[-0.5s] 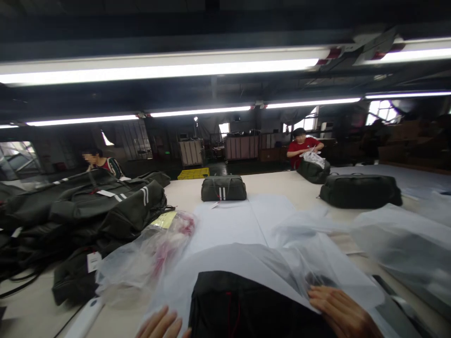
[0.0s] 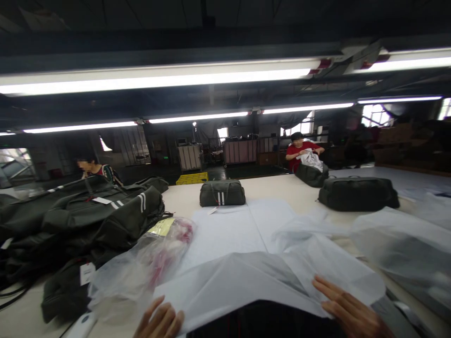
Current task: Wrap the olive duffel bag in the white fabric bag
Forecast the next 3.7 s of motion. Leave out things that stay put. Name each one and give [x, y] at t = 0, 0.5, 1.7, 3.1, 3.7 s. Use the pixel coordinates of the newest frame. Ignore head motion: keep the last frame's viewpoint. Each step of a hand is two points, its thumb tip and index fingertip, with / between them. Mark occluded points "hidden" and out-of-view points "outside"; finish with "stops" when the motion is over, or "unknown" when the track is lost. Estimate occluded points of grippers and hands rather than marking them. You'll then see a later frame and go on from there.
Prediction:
white fabric bag: [250, 282] [255, 287] [298, 279] [296, 282] [271, 294]
right hand: [331, 312]/[315, 304] [324, 310]/[313, 308] [310, 237]/[317, 219] [372, 253]/[369, 255] [332, 315]/[305, 283]

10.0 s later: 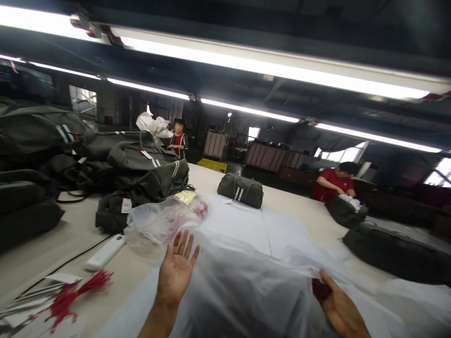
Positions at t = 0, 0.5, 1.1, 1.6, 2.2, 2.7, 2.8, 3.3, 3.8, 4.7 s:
white fabric bag: [250, 291] [262, 289] [281, 292] [293, 309] [302, 319] [298, 301] [302, 301] [289, 293] [271, 283] [267, 281]
left hand: [171, 244]/[178, 233] [248, 253]/[255, 237] [307, 266]/[294, 248] [303, 257]/[297, 263] [303, 257]/[294, 261] [293, 258]/[290, 263] [294, 258]/[291, 264] [301, 266]/[296, 268] [297, 255]/[293, 262] [273, 251]/[270, 245]
right hand: [316, 274]/[321, 272] [310, 260]/[313, 271] [312, 267]/[302, 263] outside outside outside outside outside [301, 282]/[294, 263] [297, 284]/[288, 268]

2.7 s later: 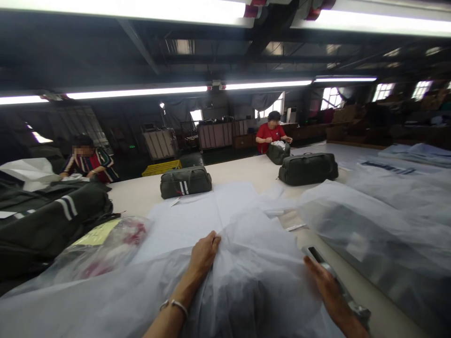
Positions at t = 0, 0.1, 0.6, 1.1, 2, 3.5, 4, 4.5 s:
white fabric bag: [225, 282] [228, 280] [216, 281] [193, 287] [192, 286] [191, 290] [215, 279] [223, 274]
left hand: [217, 238]/[217, 245] [218, 237]/[218, 244] [226, 241]/[222, 246] [219, 234]/[219, 241] [197, 246]/[195, 240] [235, 293]/[230, 257] [235, 296]/[233, 269] [231, 294]/[228, 263]
right hand: [303, 259]/[299, 263] [301, 253]/[300, 261] [314, 258]/[318, 252] [220, 264]/[215, 246] [215, 270]/[213, 253] [222, 279]/[220, 245] [260, 231]/[265, 223] [266, 222]/[266, 216]

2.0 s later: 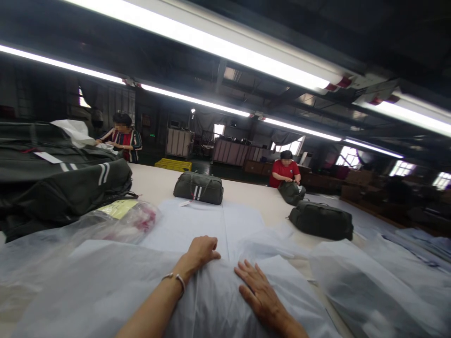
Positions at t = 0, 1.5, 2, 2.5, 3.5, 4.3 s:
white fabric bag: [208, 296] [207, 299] [225, 299] [235, 297] [247, 328] outside
left hand: [218, 256]/[216, 249] [253, 322]/[250, 280] [253, 325]/[250, 295] [246, 322]/[244, 287] [247, 305]/[242, 283] [243, 301]/[241, 281]
right hand: [238, 289]/[233, 270] [242, 301]/[238, 264] [275, 267]/[279, 260] [283, 258]/[283, 253] outside outside

